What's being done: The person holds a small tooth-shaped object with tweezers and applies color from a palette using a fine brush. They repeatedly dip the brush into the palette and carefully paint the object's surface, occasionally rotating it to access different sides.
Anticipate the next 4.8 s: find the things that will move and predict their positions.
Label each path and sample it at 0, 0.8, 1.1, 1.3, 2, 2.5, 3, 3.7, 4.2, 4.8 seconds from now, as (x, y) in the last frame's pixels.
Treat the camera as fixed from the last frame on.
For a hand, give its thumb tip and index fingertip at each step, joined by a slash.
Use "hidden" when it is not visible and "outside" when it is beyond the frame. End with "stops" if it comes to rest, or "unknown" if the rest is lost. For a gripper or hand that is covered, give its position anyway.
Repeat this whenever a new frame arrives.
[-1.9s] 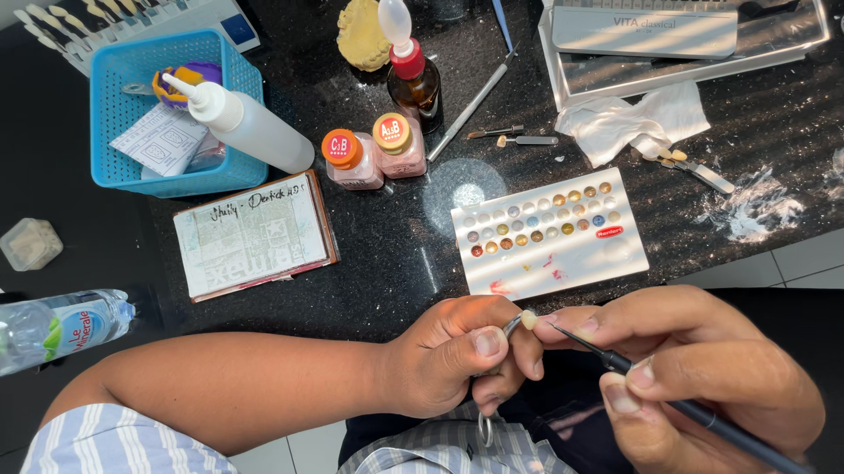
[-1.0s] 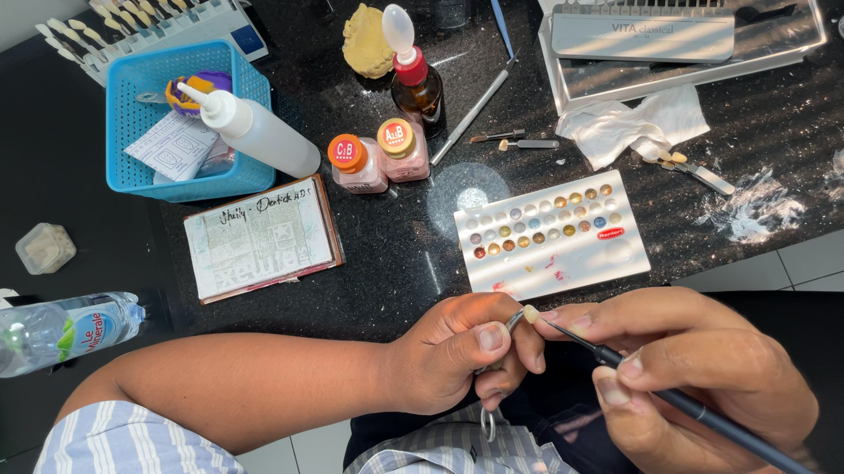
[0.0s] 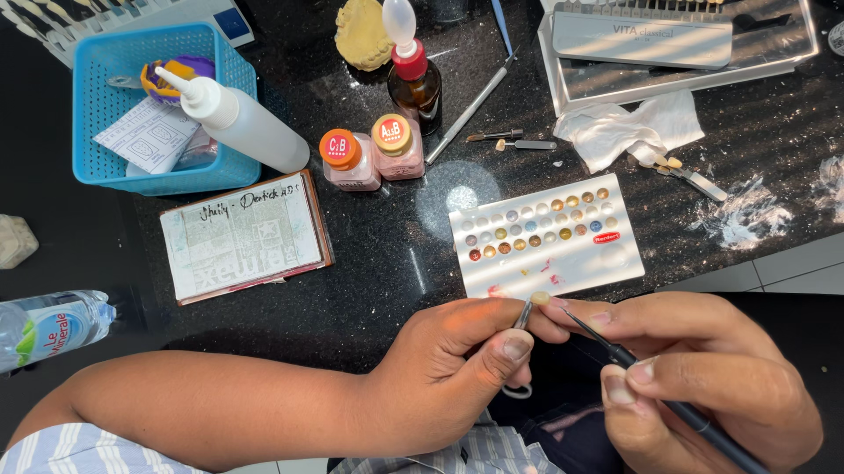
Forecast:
fine brush with dark blue handle: (679, 406) (648, 395) (645, 402) (644, 408) (642, 410) (656, 406) (668, 407) (658, 411) (637, 416) (620, 419)
left hand: (522, 335)/(555, 342) (524, 333)/(553, 339) (526, 335)/(552, 342) (527, 337)/(553, 343) (529, 338)/(554, 346) (527, 338)/(552, 349) (528, 339)/(550, 353) (532, 340)/(554, 348) (535, 347)/(554, 344) (540, 353)/(563, 343)
right hand: (616, 369)/(651, 352) (578, 350)/(610, 342) (578, 361)/(613, 348) (577, 361)/(610, 346) (579, 371)/(610, 357) (586, 365)/(623, 355) (597, 361)/(628, 356) (591, 367)/(621, 361) (577, 376)/(612, 362) (573, 380)/(606, 368)

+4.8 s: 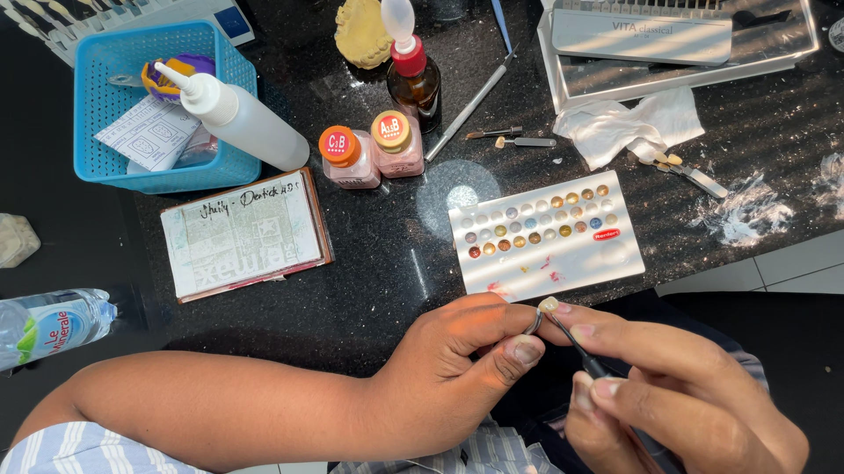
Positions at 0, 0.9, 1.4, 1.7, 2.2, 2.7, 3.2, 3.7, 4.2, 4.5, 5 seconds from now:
small ivory dental crown: (549, 304) (522, 311) (520, 316) (522, 321) (525, 323) (525, 317) (530, 323) stops
metal locking tweezers with ring handles: (527, 337) (479, 375) (484, 375) stops
fine brush with dark blue handle: (620, 413) (678, 409) (665, 414) (671, 414) (675, 414) (673, 421) (685, 417) (678, 424) (684, 417) (695, 417) (687, 420)
left hand: (540, 348)/(562, 338) (485, 330)/(516, 380) (485, 332)/(513, 381) (488, 337)/(516, 383) (491, 340)/(519, 385) (495, 339)/(522, 377) (495, 341)/(523, 384) (498, 337)/(526, 378) (499, 342)/(537, 370) stops
right hand: (572, 375)/(606, 362) (605, 384)/(656, 358) (595, 385)/(625, 363) (600, 385)/(626, 367) (604, 386)/(628, 367) (596, 381)/(620, 365) (609, 382)/(634, 363) (600, 388)/(623, 379) (606, 379)/(633, 367) (614, 378)/(642, 361) (608, 386)/(633, 375)

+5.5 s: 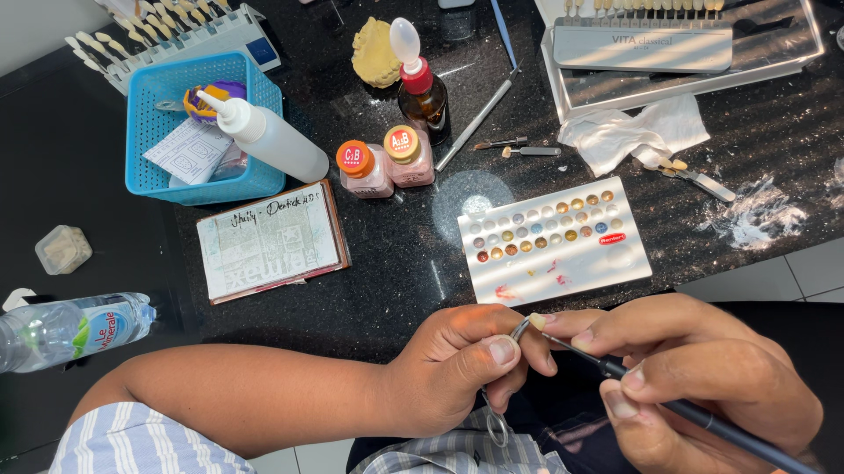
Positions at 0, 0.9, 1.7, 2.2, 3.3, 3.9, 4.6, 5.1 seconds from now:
small ivory dental crown: (537, 320) (522, 278) (485, 273) (505, 278) (516, 293) (518, 293) (520, 298) (522, 300)
metal locking tweezers with ring handles: (491, 377) (489, 360) (470, 350) (486, 358) (491, 368) stops
fine brush with dark blue handle: (683, 407) (677, 394) (701, 375) (627, 392) (634, 393) (629, 395) (643, 399) (640, 396)
left hand: (504, 340)/(541, 372) (478, 304)/(507, 354) (470, 288)/(467, 338) (479, 299)/(491, 359) (491, 312)/(498, 372) (493, 311)/(500, 372) (494, 315)/(497, 378) (497, 317)/(500, 379)
right hand: (609, 377)/(632, 359) (606, 356)/(638, 338) (626, 333)/(654, 312) (564, 349)/(587, 325) (558, 365)/(594, 337) (549, 368)/(586, 336) (568, 362)/(600, 344) (565, 356)/(602, 342)

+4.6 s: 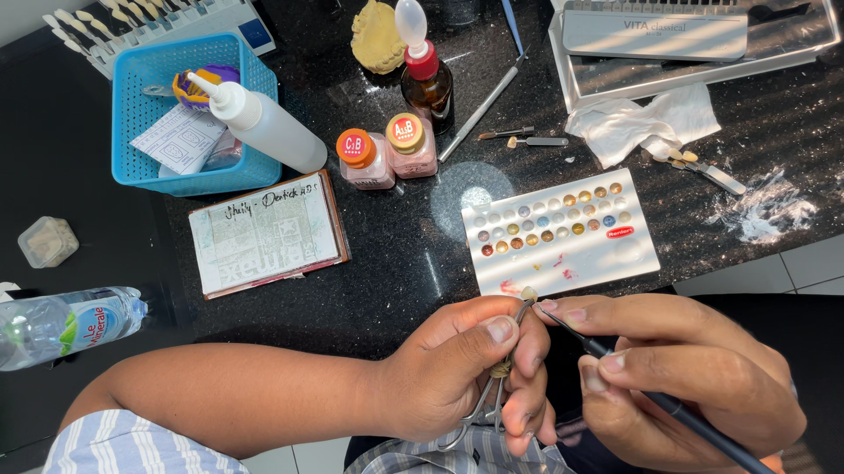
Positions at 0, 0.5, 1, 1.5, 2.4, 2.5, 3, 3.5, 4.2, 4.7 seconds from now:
small ivory dental crown: (529, 294) (531, 296) (533, 302) (529, 299) (538, 295) (539, 296) (543, 299) (545, 304) (539, 309) (551, 325)
metal locking tweezers with ring handles: (500, 369) (501, 371) (503, 374) (502, 374) (513, 375) (512, 374) (514, 376) (515, 378) (506, 386) (517, 389)
fine brush with dark blue handle: (662, 400) (660, 397) (675, 403) (677, 402) (685, 404) (684, 404) (679, 401) (696, 401) (691, 408) (710, 418)
left hand: (502, 311)/(505, 376) (505, 313)/(508, 377) (505, 319)/(505, 383) (503, 319)/(506, 384) (517, 325)/(546, 379) (519, 327)/(548, 381) (525, 328)/(548, 381) (527, 331)/(547, 384) (507, 336)/(519, 396) (535, 352)/(547, 400)
right hand: (581, 361)/(617, 343) (579, 355)/(619, 341) (596, 373)/(625, 354) (600, 371)/(626, 355) (604, 360)/(646, 346) (602, 360)/(643, 350) (603, 367)/(632, 350) (614, 362)/(642, 346) (617, 378)/(642, 368) (631, 388)/(666, 365)

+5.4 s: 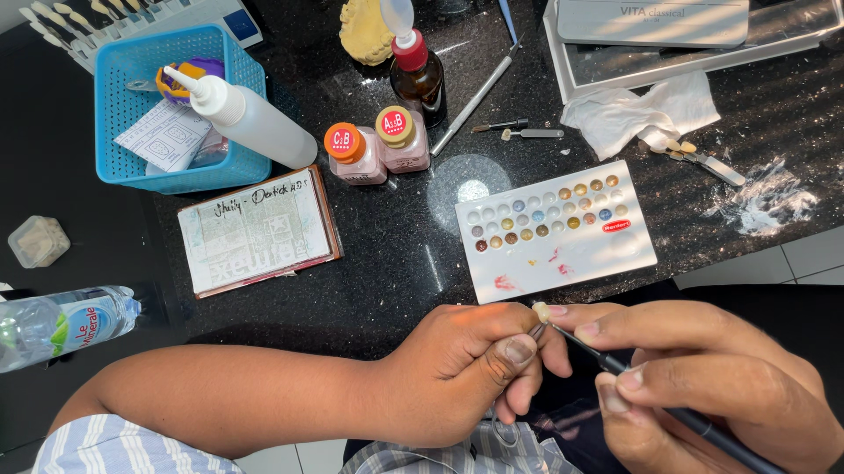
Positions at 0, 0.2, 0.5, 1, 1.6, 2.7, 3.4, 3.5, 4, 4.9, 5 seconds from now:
small ivory dental crown: (541, 311) (539, 308) (533, 301) (525, 308) (529, 309) (521, 308) (529, 308) (529, 307) (553, 341) (554, 334) (554, 333)
metal locking tweezers with ring handles: (508, 373) (507, 371) (506, 369) (481, 382) (485, 384) (479, 377) (494, 373) (505, 361) (534, 354) (536, 347) (535, 347)
fine brush with dark blue handle: (681, 412) (671, 417) (680, 416) (649, 417) (646, 417) (668, 406) (674, 405) (710, 403) (723, 395) (722, 379) (722, 380)
left hand: (527, 332)/(551, 374) (530, 327)/(551, 372) (522, 329)/(543, 377) (497, 330)/(480, 400) (504, 331)/(497, 400) (491, 333)/(474, 398) (505, 334)/(504, 394) (511, 342)/(516, 386) (532, 368)/(545, 372) (531, 362)/(531, 380) (528, 361)/(529, 379)
right hand: (605, 380)/(634, 364) (601, 389)/(632, 373) (598, 375)/(625, 365) (582, 383)/(616, 365) (575, 379)/(606, 356) (603, 373)/(627, 359) (604, 373)/(626, 362) (624, 378)/(643, 364) (652, 370)/(667, 360) (656, 363)/(665, 353) (655, 367)/(664, 353)

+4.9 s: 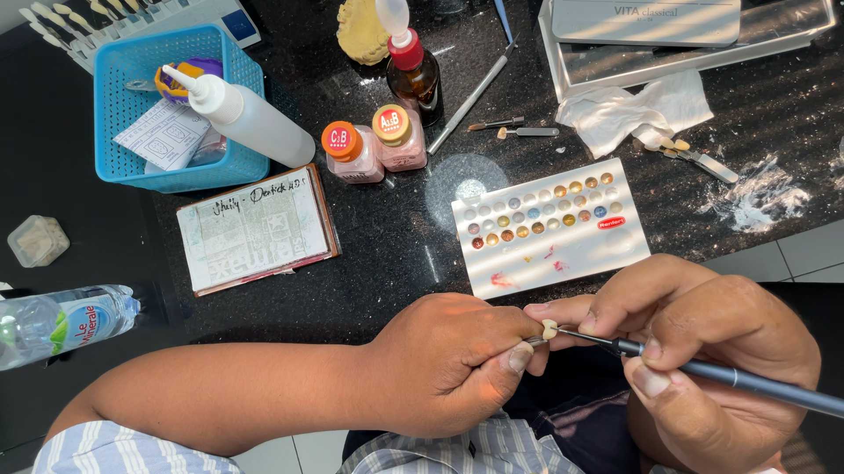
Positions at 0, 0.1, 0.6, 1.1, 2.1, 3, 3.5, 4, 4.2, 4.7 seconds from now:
small ivory dental crown: (549, 329) (548, 328) (548, 330) (549, 333) (543, 320) (536, 310) (527, 334) (515, 361) (534, 381) (561, 435)
metal locking tweezers with ring handles: (530, 342) (530, 342) (531, 343) (532, 346) (527, 336) (523, 328) (517, 345) (539, 395) (546, 412) (523, 446)
fine brush with dark blue handle: (712, 371) (711, 372) (713, 370) (709, 362) (702, 387) (675, 398) (725, 358) outside outside (716, 216)
left hand: (525, 356)/(526, 374) (523, 355)/(524, 374) (523, 358)/(524, 374) (524, 359)/(529, 378) (523, 352)/(531, 361) (525, 340)/(535, 352) (516, 352)/(521, 372) (520, 372)/(547, 374) (536, 392)/(565, 407) (543, 442)/(567, 456)
right hand: (647, 356)/(656, 347) (647, 360)/(655, 347) (650, 363)/(658, 355) (645, 356)/(657, 343) (639, 361)/(643, 355) (603, 367)/(625, 358) (673, 361)/(673, 336) (792, 133)/(810, 132) (766, 144)/(784, 141) (634, 193)/(668, 193)

